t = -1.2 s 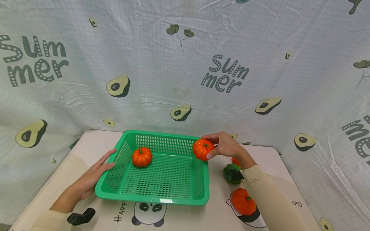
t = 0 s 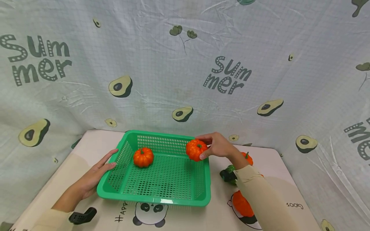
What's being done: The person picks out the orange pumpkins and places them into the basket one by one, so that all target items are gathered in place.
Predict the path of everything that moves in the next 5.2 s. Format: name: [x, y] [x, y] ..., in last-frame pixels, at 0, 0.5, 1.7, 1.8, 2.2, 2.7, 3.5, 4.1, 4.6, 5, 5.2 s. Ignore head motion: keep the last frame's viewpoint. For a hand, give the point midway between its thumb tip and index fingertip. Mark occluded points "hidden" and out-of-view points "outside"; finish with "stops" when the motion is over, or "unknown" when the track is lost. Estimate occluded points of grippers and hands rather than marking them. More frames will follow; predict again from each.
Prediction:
small orange pumpkin: [197, 150] [193, 150] [183, 149] [182, 149] [179, 149] [175, 149] [171, 147] [168, 147] [166, 147] stops
right hand: [194, 148] [190, 147] [180, 147] [179, 147] [176, 147] [172, 147] [168, 145] [166, 145] [164, 145] stops

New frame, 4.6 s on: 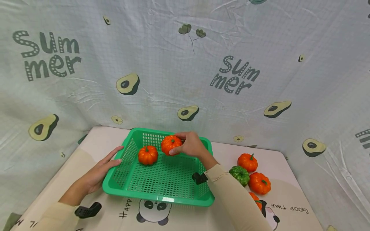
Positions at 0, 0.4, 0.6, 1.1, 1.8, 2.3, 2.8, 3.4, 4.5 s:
small orange pumpkin: [171, 146] [170, 146] [170, 146] [169, 148] [169, 150] [169, 151] [168, 153] [169, 155] [168, 158]
right hand: [169, 144] [168, 145] [167, 145] [166, 146] [166, 148] [165, 149] [165, 152] [166, 153] [168, 154]

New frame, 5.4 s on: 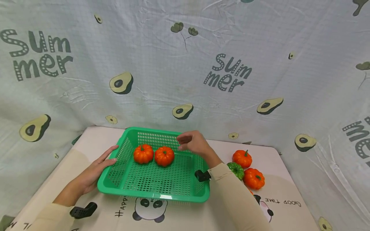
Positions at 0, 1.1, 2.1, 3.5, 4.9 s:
right hand: [175, 144] [199, 139] [212, 140] [234, 139] [242, 155]

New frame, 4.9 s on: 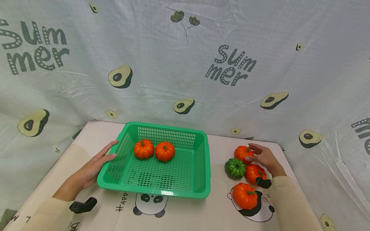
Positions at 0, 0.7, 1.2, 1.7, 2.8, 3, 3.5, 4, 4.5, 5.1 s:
orange pumpkin with long stem: [243, 154] [244, 152] [244, 151] [243, 151] [240, 147] [239, 147] [237, 146] [234, 146] [233, 145] [229, 144]
right hand: [244, 151] [242, 152] [242, 151] [241, 149] [238, 146] [237, 145] [234, 144] [231, 144] [230, 143] [226, 142]

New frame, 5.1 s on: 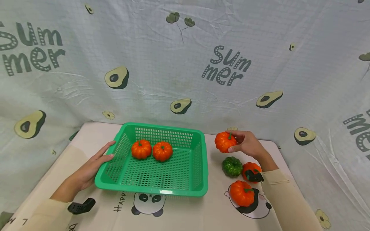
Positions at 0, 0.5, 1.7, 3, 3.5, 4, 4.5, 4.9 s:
orange pumpkin with long stem: [225, 142] [221, 142] [210, 141] [199, 140] [196, 140] [194, 141] [192, 141] [190, 141]
right hand: [223, 141] [219, 140] [207, 140] [197, 139] [194, 139] [192, 140] [190, 140] [189, 140]

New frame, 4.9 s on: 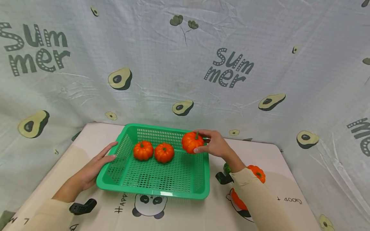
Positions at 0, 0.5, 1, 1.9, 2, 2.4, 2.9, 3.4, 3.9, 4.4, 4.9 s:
orange pumpkin with long stem: [193, 142] [191, 144] [190, 144] [189, 146] [188, 146] [187, 148] [186, 149] [186, 150] [185, 152] stops
right hand: [191, 141] [189, 143] [187, 144] [185, 146] [184, 146] [184, 147] [183, 149] [182, 150] stops

